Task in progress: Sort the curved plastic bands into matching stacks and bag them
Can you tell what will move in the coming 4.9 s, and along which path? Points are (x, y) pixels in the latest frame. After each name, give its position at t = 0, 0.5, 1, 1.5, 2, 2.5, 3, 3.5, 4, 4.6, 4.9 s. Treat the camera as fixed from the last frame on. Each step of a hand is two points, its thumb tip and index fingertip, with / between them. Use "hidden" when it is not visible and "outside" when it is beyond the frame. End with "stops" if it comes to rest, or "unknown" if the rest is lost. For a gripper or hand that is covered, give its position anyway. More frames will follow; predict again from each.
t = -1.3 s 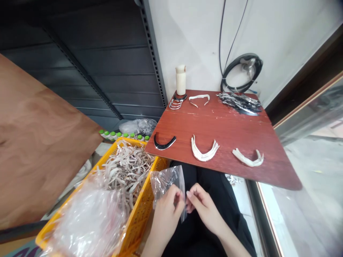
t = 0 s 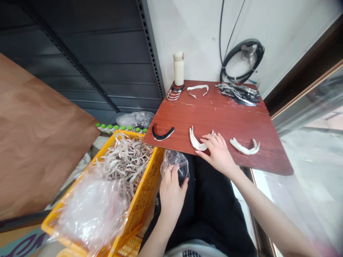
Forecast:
clear plastic zip bag: (175, 165) (175, 164) (174, 163) (174, 164) (174, 164) (173, 161) (169, 169) (166, 170) (166, 171) (165, 174) (164, 175)
stack of white curved bands: (201, 147) (201, 148) (201, 148) (201, 147) (200, 151) (196, 187) (196, 185) (188, 182) (186, 185) stops
left hand: (183, 178)/(179, 166) (182, 175)/(179, 163) (183, 175)/(179, 163) (183, 175)/(179, 163) (182, 175)/(178, 163) (183, 177)/(178, 162) (183, 187)/(185, 166) (181, 182)/(185, 168) (180, 182)/(183, 169) (180, 187)/(185, 172) (182, 185)/(185, 172)
right hand: (199, 150)/(200, 140) (201, 148)/(201, 148) (200, 148)/(200, 148) (197, 148)/(199, 143) (197, 153)/(198, 152) (200, 190)/(201, 188) (196, 187)/(199, 188) (191, 185)/(189, 180) (190, 180)/(195, 178) (184, 180)/(186, 183) (191, 171)/(190, 176)

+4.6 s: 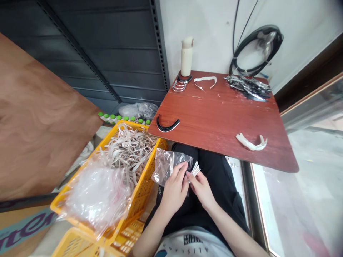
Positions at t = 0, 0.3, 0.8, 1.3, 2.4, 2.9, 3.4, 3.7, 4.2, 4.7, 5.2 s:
clear plastic zip bag: (169, 165) (168, 166) (168, 165) (170, 165) (139, 192) outside outside outside hidden hidden hidden
stack of white curved bands: (190, 176) (188, 177) (188, 177) (188, 177) (143, 196) hidden hidden hidden hidden hidden hidden
left hand: (184, 178)/(189, 164) (185, 177)/(189, 164) (185, 177)/(189, 164) (182, 177)/(188, 163) (135, 203)/(140, 178) outside unknown
right hand: (188, 172)/(189, 175) (196, 163)/(194, 168) (238, 172)/(234, 172) (217, 184)/(214, 182) (189, 183)/(188, 176) (179, 186)/(181, 178) (175, 188)/(177, 182) (176, 186)/(177, 181) (191, 151)/(188, 152) (207, 90)/(207, 91) (206, 79)/(206, 81)

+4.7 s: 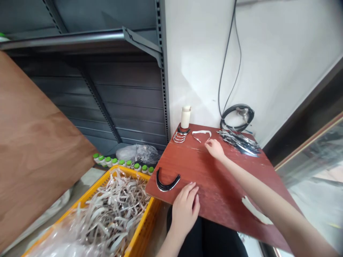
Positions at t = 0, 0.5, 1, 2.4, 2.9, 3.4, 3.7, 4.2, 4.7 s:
single white curved band: (199, 132) (198, 132) (207, 133) (213, 206) (210, 205) (214, 212) (210, 208) (206, 207) (211, 211)
single white curved band: (207, 131) (207, 131) (207, 131) (207, 131) (207, 133) (209, 134) (205, 180) (205, 202) (210, 208)
left hand: (195, 198)/(200, 188) (191, 196)/(197, 191) (193, 200)/(198, 194) (205, 203)/(210, 200) (214, 209)/(213, 198) (207, 214)/(216, 210) (208, 212)/(214, 208) (208, 211)/(209, 195) (151, 217)/(152, 207)
right hand: (206, 144)/(205, 144) (203, 132)/(203, 134) (210, 136)/(215, 136) (223, 182)/(215, 180) (212, 134)/(215, 132) (213, 135)/(213, 135) (214, 180)/(212, 183) (210, 202)/(211, 206) outside/(160, 248)

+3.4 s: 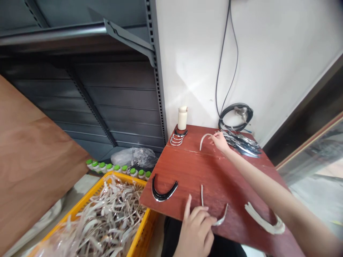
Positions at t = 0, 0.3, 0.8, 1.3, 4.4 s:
single white curved band: (216, 223) (211, 220) (207, 219) (210, 220) (210, 220)
single white curved band: (207, 135) (205, 186) (205, 212) (210, 216) (210, 216)
left hand: (208, 226)/(218, 222) (209, 225)/(216, 220) (209, 223)/(210, 205) (147, 232)/(148, 219) (93, 201)/(96, 200)
right hand: (211, 137)/(212, 137) (215, 188)/(213, 191) (211, 213)/(212, 217) outside (90, 198)/(96, 197)

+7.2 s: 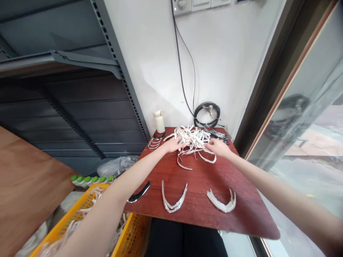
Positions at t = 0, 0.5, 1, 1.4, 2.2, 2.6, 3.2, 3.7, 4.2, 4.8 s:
single white curved band: (179, 163) (179, 163) (179, 163) (179, 163) (181, 158) (180, 164) (170, 194) (170, 203) (174, 201) (174, 201)
single white curved band: hidden hidden hidden hidden hidden hidden (179, 164) (179, 164) (181, 164) (177, 172)
left hand: (187, 146)/(182, 136) (180, 156)/(167, 138) (186, 152)/(179, 136) (179, 151)/(177, 144) (176, 173)/(176, 169) (174, 211)/(177, 208) (174, 213)/(172, 203) (176, 210)/(168, 196) (176, 210)/(176, 200) (176, 212)/(176, 200)
right hand: (204, 145)/(208, 147) (207, 156)/(205, 155) (206, 155)/(204, 155) (206, 157)/(205, 157) (186, 156)/(186, 157) (189, 161)/(187, 160) (166, 190)/(171, 192) (174, 195)/(173, 200) (182, 170)/(181, 170) (186, 172)/(185, 172)

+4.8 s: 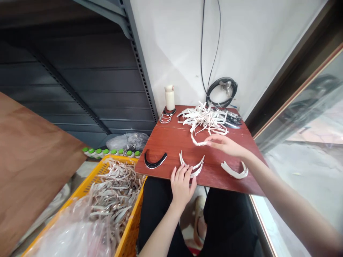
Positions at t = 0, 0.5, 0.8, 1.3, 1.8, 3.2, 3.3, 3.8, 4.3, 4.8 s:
stack of off-white curved bands: (236, 175) (236, 175) (236, 175) (236, 175) (236, 175) (236, 175) (236, 175) (236, 175) (238, 175) (224, 178)
single white curved band: (198, 143) (188, 163) (187, 171) (187, 169) (191, 169) stops
single white curved band: hidden hidden hidden hidden (201, 130) (195, 151) (197, 150) (248, 146) (247, 156) (243, 165)
left hand: (193, 177)/(193, 167) (193, 177)/(191, 169) (192, 177)/(185, 165) (191, 177)/(192, 176) (191, 178)/(191, 172) (192, 178)/(193, 171) (192, 178)/(193, 171) (191, 178)/(192, 169) (245, 178)/(245, 170) (228, 183)/(231, 175)
right hand: (206, 143)/(204, 144) (193, 161)/(192, 163) (189, 169)/(191, 172) (189, 169)/(190, 172) (205, 130)/(202, 128) (194, 152)/(196, 152) (199, 152)/(200, 153) (250, 149)/(250, 152) (250, 157)/(248, 160) (244, 165)/(245, 165)

